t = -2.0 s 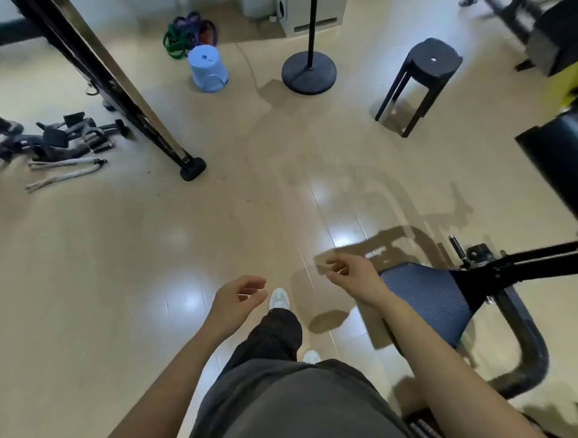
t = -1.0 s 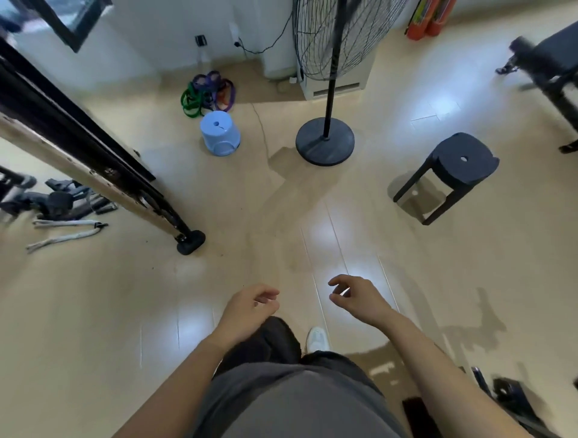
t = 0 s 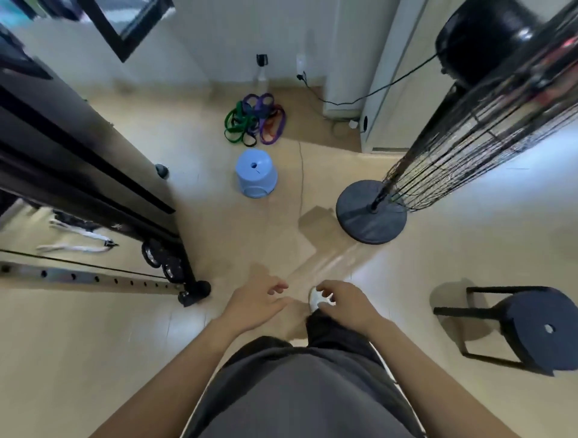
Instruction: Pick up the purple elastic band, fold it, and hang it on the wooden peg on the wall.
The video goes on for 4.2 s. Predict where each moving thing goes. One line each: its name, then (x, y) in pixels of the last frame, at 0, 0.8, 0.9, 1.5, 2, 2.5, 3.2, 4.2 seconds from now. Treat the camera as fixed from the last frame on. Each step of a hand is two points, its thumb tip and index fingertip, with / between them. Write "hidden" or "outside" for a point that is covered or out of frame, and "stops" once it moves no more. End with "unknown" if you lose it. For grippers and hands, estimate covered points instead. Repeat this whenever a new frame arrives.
purple elastic band: (265, 113) (265, 113) (265, 113) (265, 113) (265, 113) (265, 113) (259, 116) (250, 88)
left hand: (290, 298)/(288, 287) (222, 165)/(225, 161) (219, 149)/(222, 146) (220, 62)/(222, 62) (198, 41)/(204, 41) (219, 37)/(222, 37) (247, 107)/(248, 104) (234, 57)/(233, 53)
right hand: (321, 305)/(317, 291) (265, 146)/(266, 146) (259, 129)/(259, 134) (254, 61)/(253, 62) (228, 40)/(227, 40) (245, 42)/(244, 43) (257, 109)/(258, 106) (249, 55)/(251, 52)

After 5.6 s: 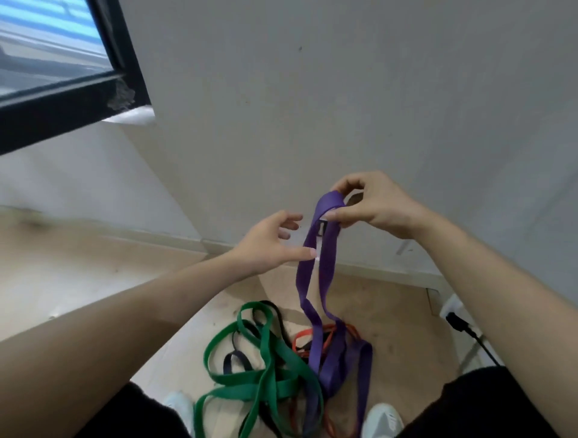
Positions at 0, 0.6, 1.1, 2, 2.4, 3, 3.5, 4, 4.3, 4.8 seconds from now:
purple elastic band: (325, 280) (306, 275) (286, 277) (295, 285) (306, 268) (301, 271) (315, 265) (306, 248) (293, 257) (310, 262)
left hand: (317, 252)/(303, 219) (338, 230)/(335, 207) (313, 224)/(318, 208) (311, 244)/(313, 227) (326, 235)/(326, 220) (323, 221)/(332, 200) (327, 239)/(330, 216) (320, 217)/(328, 187) (310, 222)/(329, 200) (330, 238)/(334, 183)
right hand: (326, 218)/(331, 201) (400, 135)/(391, 123) (360, 249)/(352, 221) (322, 207)/(322, 195) (375, 175)/(372, 164) (337, 241)/(330, 221) (341, 194)/(339, 178) (401, 177)/(389, 166) (360, 240)/(348, 223) (341, 195)/(334, 187)

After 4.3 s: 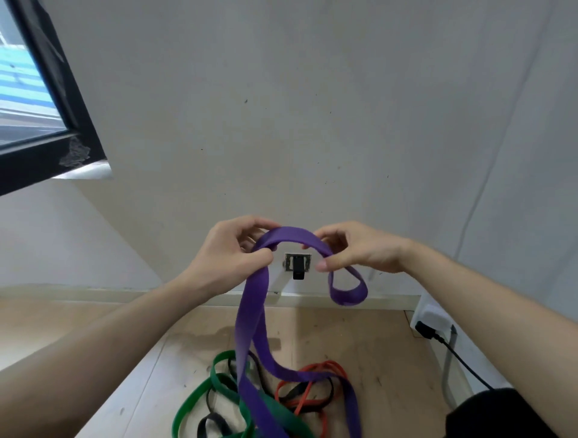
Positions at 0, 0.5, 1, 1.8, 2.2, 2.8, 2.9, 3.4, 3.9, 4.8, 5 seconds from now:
purple elastic band: (255, 294) (270, 296) (271, 292) (279, 252) (266, 283) (273, 285) (272, 282) (297, 246) (274, 231) (287, 252) (281, 262)
left hand: (265, 255)/(282, 232) (287, 269)/(284, 215) (270, 255)/(278, 214) (298, 260)/(278, 253) (289, 254)/(281, 223) (291, 265)/(285, 238) (288, 261)/(281, 236) (312, 260)/(297, 225) (289, 243)/(292, 210) (298, 261)/(290, 214) (289, 280)/(293, 249)
right hand: (317, 268)/(305, 252) (291, 225)/(285, 219) (305, 211)/(302, 206) (324, 206)/(310, 200) (342, 237)/(330, 225) (295, 243)/(287, 224) (295, 232)/(288, 220) (350, 161)/(341, 152) (326, 240)/(313, 216) (331, 202)/(326, 192) (342, 259)/(330, 244)

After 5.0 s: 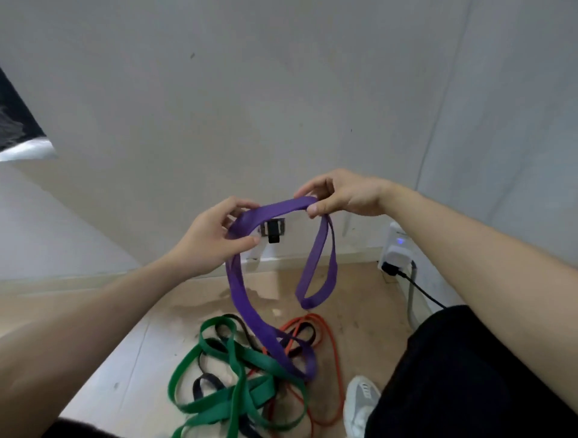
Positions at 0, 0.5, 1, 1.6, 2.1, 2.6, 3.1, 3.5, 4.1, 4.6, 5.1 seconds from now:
purple elastic band: (248, 224) (245, 227) (255, 209) (238, 204) (243, 194) (269, 179) (252, 201) (249, 178) (281, 170) (296, 216) (310, 225)
left hand: (258, 240)/(258, 209) (255, 239)/(257, 212) (249, 248)/(242, 231) (250, 216)/(248, 196) (242, 239)/(238, 223) (235, 221)/(234, 198) (243, 205)/(247, 197) (254, 224)/(246, 209) (241, 203)/(241, 189) (249, 217)/(250, 198) (243, 236)/(246, 217)
right hand: (308, 214)/(297, 202) (263, 241)/(260, 231) (288, 198)/(280, 191) (270, 241)/(264, 229) (259, 194)/(250, 184) (301, 179)/(293, 170) (258, 243)/(252, 226) (250, 190)/(246, 183) (292, 190)/(287, 182) (263, 195)/(258, 195) (275, 167)/(274, 170)

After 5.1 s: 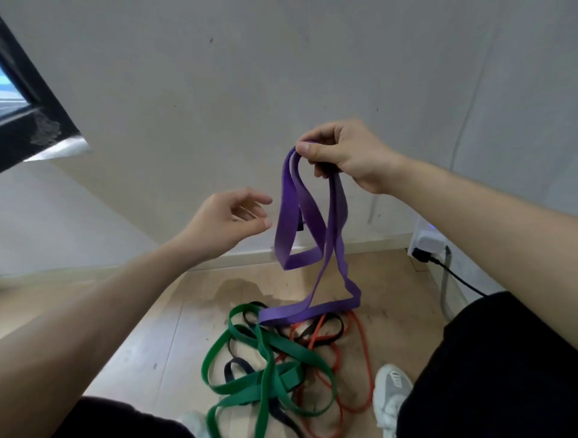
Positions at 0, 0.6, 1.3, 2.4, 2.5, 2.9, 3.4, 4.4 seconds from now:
purple elastic band: (336, 208) (279, 176) (274, 184) (356, 214) (358, 215) (357, 216) (334, 261) (283, 204)
left hand: (268, 221)/(270, 202) (273, 207)/(274, 177) (271, 202)/(269, 179) (239, 229)/(240, 214) (224, 223)/(231, 200) (238, 223)/(239, 210) (272, 230)/(266, 201) (240, 176)/(237, 174)
right hand: (298, 149)/(297, 152) (293, 164)/(289, 168) (276, 200)/(269, 184) (321, 190)/(320, 186) (322, 190)/(323, 190) (322, 191)/(323, 193) (296, 210)/(290, 196) (305, 243)/(300, 233)

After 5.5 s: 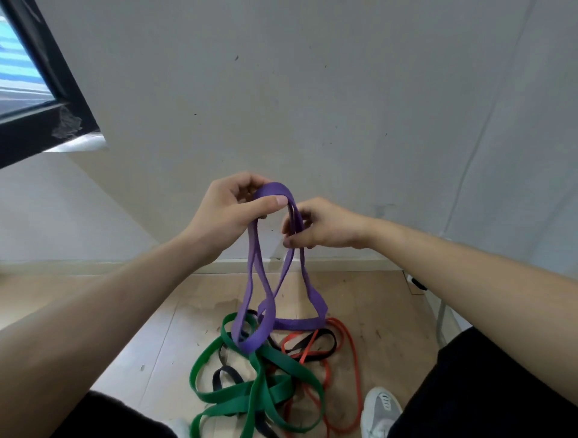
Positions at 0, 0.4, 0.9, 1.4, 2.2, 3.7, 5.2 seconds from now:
purple elastic band: (287, 199) (274, 159) (286, 182) (279, 176) (270, 214) (287, 205) (284, 196)
left hand: (282, 201)/(277, 194) (259, 186)/(251, 180) (284, 195)/(280, 180) (276, 196)/(276, 182) (295, 224)/(281, 222) (302, 238)/(287, 229) (294, 238)/(288, 214)
right hand: (286, 244)/(288, 236) (295, 180)/(292, 163) (290, 193)/(283, 170) (290, 181)/(272, 163) (343, 168)/(334, 152) (338, 158)/(328, 148) (297, 199)/(288, 184)

